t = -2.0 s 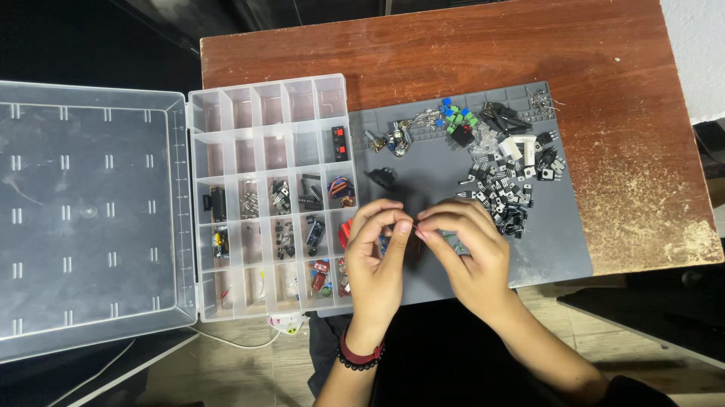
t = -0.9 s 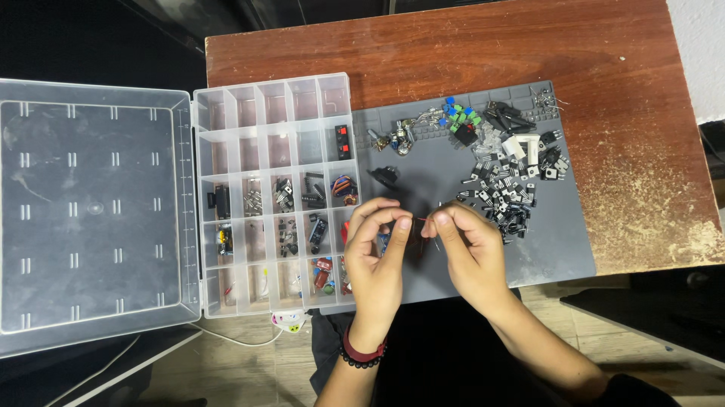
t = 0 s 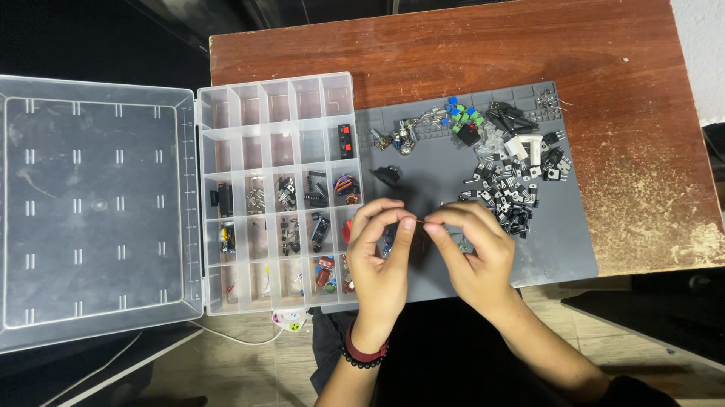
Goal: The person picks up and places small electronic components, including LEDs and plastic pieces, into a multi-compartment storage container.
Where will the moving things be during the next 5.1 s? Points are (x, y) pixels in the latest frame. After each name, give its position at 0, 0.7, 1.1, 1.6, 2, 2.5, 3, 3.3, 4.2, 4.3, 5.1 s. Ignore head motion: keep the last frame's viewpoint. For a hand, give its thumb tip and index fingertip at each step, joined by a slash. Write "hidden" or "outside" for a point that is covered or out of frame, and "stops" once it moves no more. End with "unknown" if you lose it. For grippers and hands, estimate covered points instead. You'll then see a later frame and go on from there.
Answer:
small red LED with thin wire leads: (419, 222) (421, 225) (412, 226) (406, 228) (403, 235) (403, 232) (405, 226) (410, 224) hidden hidden hidden
black oval power socket: (387, 175) (387, 175) (387, 175) (387, 175) (387, 175) (387, 175) (387, 175) (387, 175) (387, 175) (387, 175) (411, 204)
left hand: (408, 218)/(412, 219) (411, 224)/(415, 225) (398, 223)/(403, 225) (396, 229)/(401, 232) (390, 235)/(397, 237) (388, 232)/(395, 236) (393, 225)/(398, 229) (401, 225)/(403, 228) (349, 206)/(349, 201) (360, 209)/(359, 206) (416, 218)/(402, 189)
right hand: (430, 221)/(429, 222) (436, 218)/(429, 252) (415, 233)/(426, 220) (417, 223)/(415, 226) (413, 228)/(412, 243) (411, 232)/(414, 222) (415, 219)/(411, 231) (417, 218)/(428, 254) (426, 208)/(441, 209) (417, 199)/(429, 191) (422, 219)/(420, 199)

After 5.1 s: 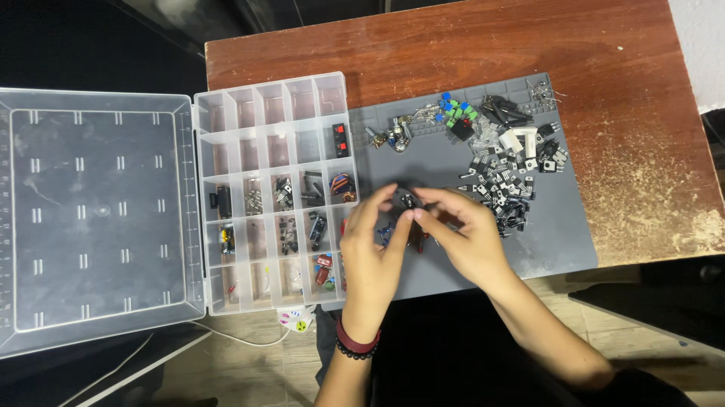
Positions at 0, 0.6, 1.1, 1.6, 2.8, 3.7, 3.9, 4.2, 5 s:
black oval power socket: (407, 201) (413, 208) (421, 207) (421, 206) (422, 215) (423, 211) stops
left hand: (409, 214)/(394, 186) (410, 211)/(408, 196) (408, 215)/(420, 192) (418, 221)/(413, 191) (412, 223)/(406, 206) (410, 224)/(410, 210) (411, 226)/(410, 212) (418, 231)/(412, 218) (422, 235)/(418, 217)
right hand: (417, 216)/(415, 195) (424, 219)/(422, 202) (426, 216)/(421, 191) (431, 214)/(418, 194) (441, 205)/(414, 199) (427, 211)/(415, 200) (425, 214)/(412, 201) (429, 217)/(425, 204) (429, 218)/(433, 215)

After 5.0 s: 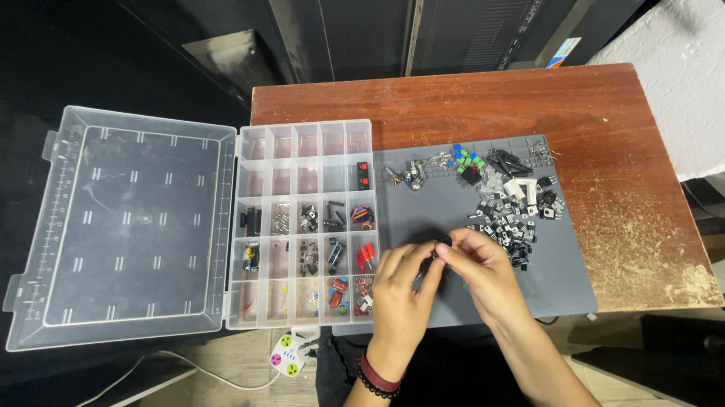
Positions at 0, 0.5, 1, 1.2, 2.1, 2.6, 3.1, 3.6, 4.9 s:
black oval power socket: (439, 246) (444, 255) (439, 251) (432, 253) (397, 242) (404, 251) (410, 248) (358, 160) (357, 171)
left hand: (438, 260)/(435, 243) (447, 267)/(443, 245) (438, 263)/(438, 244) (431, 263)/(433, 243) (397, 257)/(391, 230) (406, 261)/(400, 235) (418, 259)/(416, 230) (356, 168)/(376, 150) (401, 199)/(393, 181)
right hand: (442, 249)/(445, 247) (451, 246)/(452, 242) (436, 261)/(434, 238) (441, 251)/(428, 236) (410, 258)/(406, 243) (417, 263)/(413, 252) (419, 266)/(414, 247) (451, 257)/(443, 251) (465, 189)/(476, 170)

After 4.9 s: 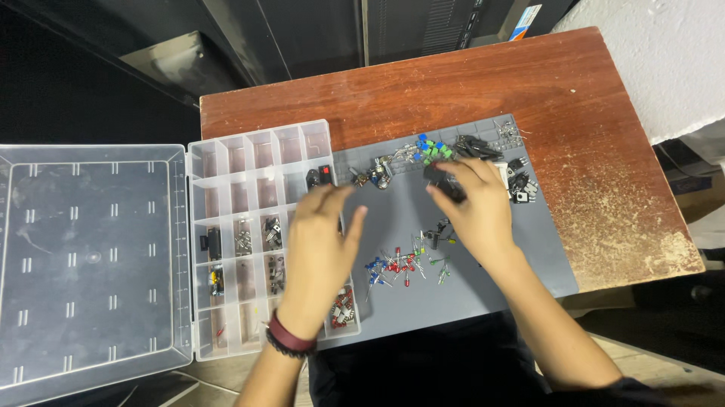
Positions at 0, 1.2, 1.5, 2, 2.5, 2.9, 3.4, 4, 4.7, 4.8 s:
black and red rocker switch: (437, 172) (399, 243) (397, 249) (397, 245) (393, 243) (392, 243) (296, 189) stops
left hand: (360, 209)/(350, 190) (393, 250)/(401, 242) (393, 256)/(397, 248) (393, 252)/(393, 253) (385, 246)/(389, 234) (388, 245)/(389, 230) (295, 196)/(290, 190) (293, 182)/(289, 185) (436, 264)/(432, 250) (437, 267)/(433, 254)
right hand: (431, 186)/(439, 166) (394, 258)/(404, 233) (397, 262)/(392, 239) (397, 258)/(401, 234) (401, 259)/(399, 236) (394, 259)/(388, 236) (397, 250)/(391, 237) (414, 240)/(408, 235) (477, 156)/(468, 140) (478, 158)/(472, 150)

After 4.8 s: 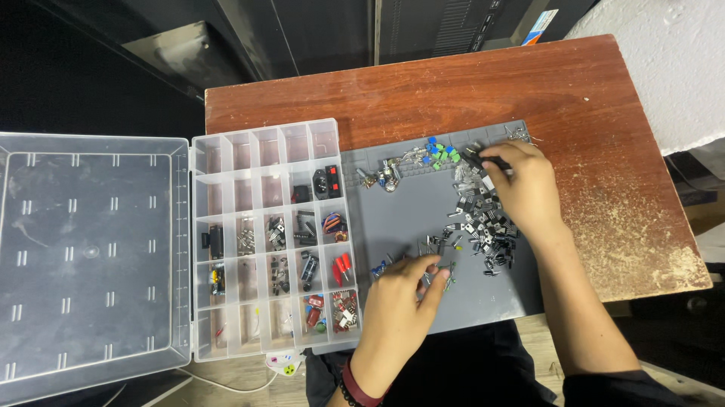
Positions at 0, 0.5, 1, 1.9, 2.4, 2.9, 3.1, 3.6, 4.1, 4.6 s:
slim black jack plug: (483, 156) (437, 227) (410, 247) (418, 248) (410, 252) (411, 250) (412, 250) (401, 245) (402, 246) (406, 249)
left hand: (444, 274)/(440, 261) (428, 257)/(420, 232) (396, 248)/(402, 250) (397, 249)/(401, 258) (397, 250)/(400, 258) (389, 249)/(393, 259) (390, 249)/(396, 257) (393, 251)/(399, 243) (391, 253)/(400, 244) (397, 256)/(404, 247)
right hand: (488, 164)/(482, 156) (448, 227)/(451, 222) (425, 245)/(415, 239) (417, 259)/(416, 237) (416, 252)/(407, 239) (409, 259)/(409, 242) (411, 259)/(408, 246) (411, 250)/(405, 244) (411, 252)/(407, 241) (415, 252)/(416, 253)

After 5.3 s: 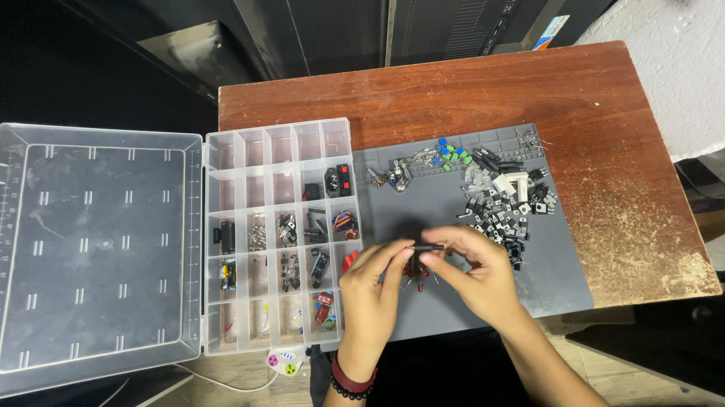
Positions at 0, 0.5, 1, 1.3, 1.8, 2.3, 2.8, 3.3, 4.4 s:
left hand: (406, 253)/(412, 243) (401, 255)/(408, 246) (401, 255)/(410, 247) (402, 255)/(407, 255) (402, 254)/(407, 262) (403, 252)/(408, 265) (402, 252)/(409, 261) (404, 253)/(411, 246) (400, 257)/(407, 246)
right hand: (425, 260)/(426, 238) (427, 259)/(430, 253) (434, 248)/(430, 270) (424, 262)/(426, 250) (425, 262)/(426, 262) (423, 263)/(424, 257) (424, 261)/(422, 248) (419, 261)/(421, 235) (423, 254)/(422, 258)

